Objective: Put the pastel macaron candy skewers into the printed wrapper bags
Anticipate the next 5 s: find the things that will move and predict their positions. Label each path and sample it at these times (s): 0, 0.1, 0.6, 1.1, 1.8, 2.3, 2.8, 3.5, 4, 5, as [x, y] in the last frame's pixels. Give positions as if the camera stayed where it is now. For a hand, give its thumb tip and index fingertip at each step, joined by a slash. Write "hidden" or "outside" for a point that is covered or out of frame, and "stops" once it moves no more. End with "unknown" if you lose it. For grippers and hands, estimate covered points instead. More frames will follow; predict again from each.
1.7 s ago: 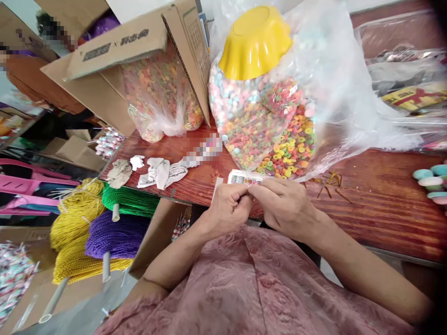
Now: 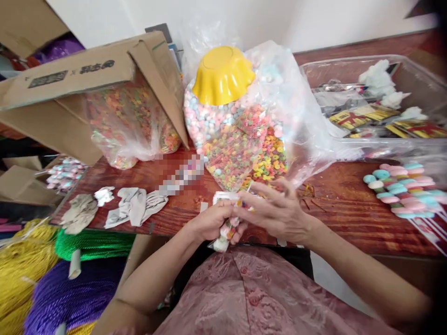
macaron skewer in printed wrapper: [228, 229] [227, 240] [258, 219] [249, 238] [253, 219] [240, 225] [248, 219] [252, 229] [247, 228] [258, 235]
gold twist tie: hidden hidden hidden hidden hidden [304, 203] [312, 201] [258, 209] [255, 210] [269, 240]
left hand: [245, 216]/[231, 224] [248, 229]/[234, 237] [258, 223]/[257, 225] [276, 230]/[267, 237] [267, 211]/[263, 218] [254, 208]/[251, 211] [258, 204]/[253, 210] [263, 210]/[261, 219] [258, 213]/[255, 223] [268, 235]/[267, 247]
right hand: [251, 212]/[237, 214] [254, 223]/[239, 227] [262, 222]/[264, 232] [279, 228]/[274, 232] [321, 205]/[321, 210] [309, 209]/[306, 209] [319, 202]/[319, 207] [269, 220]/[255, 211] [260, 215]/[248, 206] [266, 220]/[274, 229]

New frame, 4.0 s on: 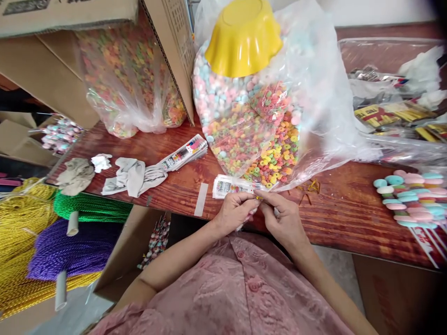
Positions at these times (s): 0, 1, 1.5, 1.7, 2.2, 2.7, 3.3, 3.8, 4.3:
macaron skewer in printed wrapper: [247, 214] [259, 222] [251, 210] [249, 210] [243, 217] [245, 226] [257, 201] [249, 232] [197, 193]
gold twist tie: [258, 197] [269, 229] [259, 204] [258, 202] [260, 203] [258, 207] [262, 192] [237, 207] [206, 226]
left hand: [263, 201]/[257, 210] [269, 224]/[266, 235] [262, 198]/[259, 205] [260, 196]/[258, 196] [259, 201]/[253, 205] [258, 206]/[255, 207] [257, 205]/[263, 201] [237, 203]/[243, 201] [197, 192]/[204, 181]
right hand: [263, 203]/[252, 193] [269, 209]/[276, 218] [264, 203]/[264, 203] [260, 205]/[261, 208] [272, 212]/[264, 208] [266, 216]/[257, 216] [263, 195]/[264, 202] [235, 202]/[239, 208] [207, 211]/[210, 218]

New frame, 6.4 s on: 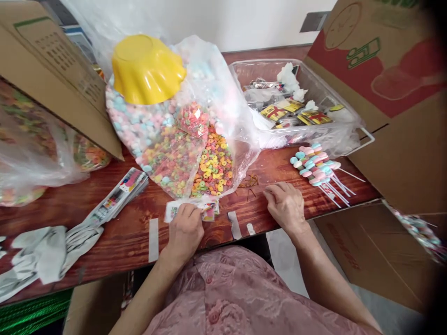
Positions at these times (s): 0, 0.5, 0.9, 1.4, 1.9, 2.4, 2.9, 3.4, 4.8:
pastel macaron candy skewer: hidden hidden [317, 180] [278, 175] [275, 172] [308, 169] [271, 204] [252, 214] [287, 201]
left hand: [197, 213]/[202, 214] [199, 215]/[203, 213] [200, 212]/[201, 213] [200, 208]/[198, 213] [200, 210]/[201, 209] [207, 217]/[203, 207] [256, 166]/[266, 163] [251, 185]/[264, 187] [246, 174]/[250, 177]
right hand: [266, 191]/[265, 193] [323, 179]/[323, 178] [329, 179]/[326, 180] [299, 175]/[295, 177] [293, 174]/[289, 177] [330, 174]/[324, 178] [290, 215]/[287, 213] [268, 226]/[263, 226] [296, 212]/[291, 211]

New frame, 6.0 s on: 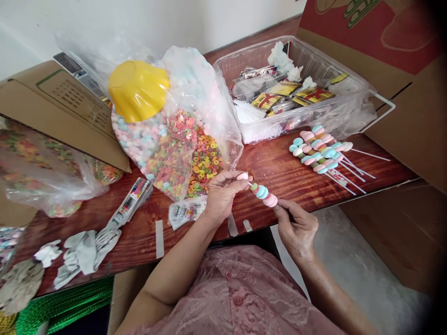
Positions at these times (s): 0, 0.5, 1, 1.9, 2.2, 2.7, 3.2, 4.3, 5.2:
pastel macaron candy skewer: [265, 195] [280, 192] [330, 175] [271, 192] [253, 202] [214, 208] [213, 198] [240, 213] [234, 213]
stack of printed wrapper bags: [188, 211] [188, 211] [188, 211] [188, 211] [188, 211] [188, 211] [184, 218] [163, 223] [163, 223]
pale pink macaron candy: [242, 177] [273, 173] [330, 158] [260, 180] [238, 193] [220, 191] [206, 188] [231, 208] [223, 210]
blue macaron candy: hidden [306, 142] [299, 143] [256, 176] [230, 194] [211, 189] [197, 185] [222, 207] [215, 211]
left hand: [250, 181]/[243, 174] [272, 180]/[278, 173] [303, 142]/[298, 152] [259, 180]/[258, 179] [232, 199]/[236, 196] [193, 211]/[194, 202] [147, 222]/[135, 204] [188, 219]/[195, 214] [197, 213]/[200, 211]
right hand: [275, 206]/[272, 204] [287, 203]/[281, 203] [329, 189]/[326, 191] [285, 207]/[279, 204] [270, 218]/[267, 217] [226, 226]/[223, 221] [219, 216]/[223, 208] [252, 227]/[253, 225] [250, 221]/[249, 221]

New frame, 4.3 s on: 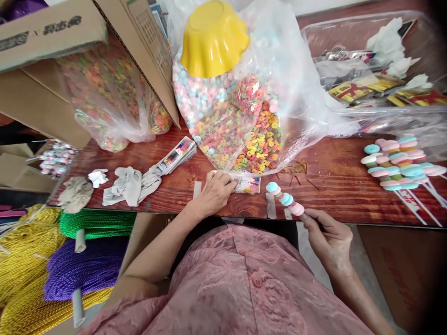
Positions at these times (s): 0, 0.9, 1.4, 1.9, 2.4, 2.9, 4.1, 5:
pastel macaron candy skewer: [286, 199] [281, 196] [259, 177] [242, 180] [287, 190] [277, 195] [258, 193] [252, 192]
printed wrapper bag: [244, 185] [244, 182] [242, 182] [230, 184] [247, 185] [251, 188] [253, 193] [250, 193]
pale pink macaron candy: [277, 192] [269, 190] [252, 170] [234, 176] [273, 186] hidden hidden hidden
blue macaron candy: [272, 187] [264, 188] [247, 163] [229, 172] [267, 183] hidden hidden hidden
left hand: [228, 188]/[234, 186] [238, 186]/[240, 185] [240, 182]/[236, 184] [235, 189]/[237, 191] [240, 186]/[240, 188] [249, 191]/[246, 194] [260, 202]/[252, 199] [271, 198]/[269, 194]
right hand: [300, 215]/[298, 214] [301, 209]/[297, 209] [264, 190]/[263, 185] [247, 191]/[250, 195] [312, 203]/[304, 199] [310, 200]/[301, 201] [278, 195]/[271, 200] [260, 186]/[260, 193]

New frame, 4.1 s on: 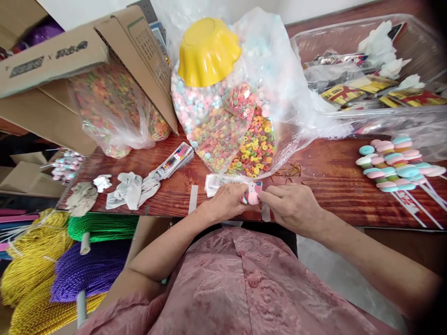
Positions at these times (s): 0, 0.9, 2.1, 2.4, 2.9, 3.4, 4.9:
pastel macaron candy skewer: [251, 195] [245, 195] [218, 200] [208, 212] [247, 197] [250, 206] [226, 185]
printed wrapper bag: [247, 195] [242, 196] [217, 202] [206, 214] hidden hidden [225, 187]
left hand: [254, 205]/[246, 201] [260, 200]/[260, 197] [230, 178]/[225, 191] [230, 195]/[220, 206] [242, 202]/[242, 209] [253, 210]/[248, 217] [231, 182]/[227, 197]
right hand: [269, 198]/[263, 202] [252, 189]/[253, 196] [234, 169]/[231, 174] [233, 193]/[221, 190] [249, 197]/[249, 204] [256, 205]/[255, 210] [239, 190]/[242, 181]

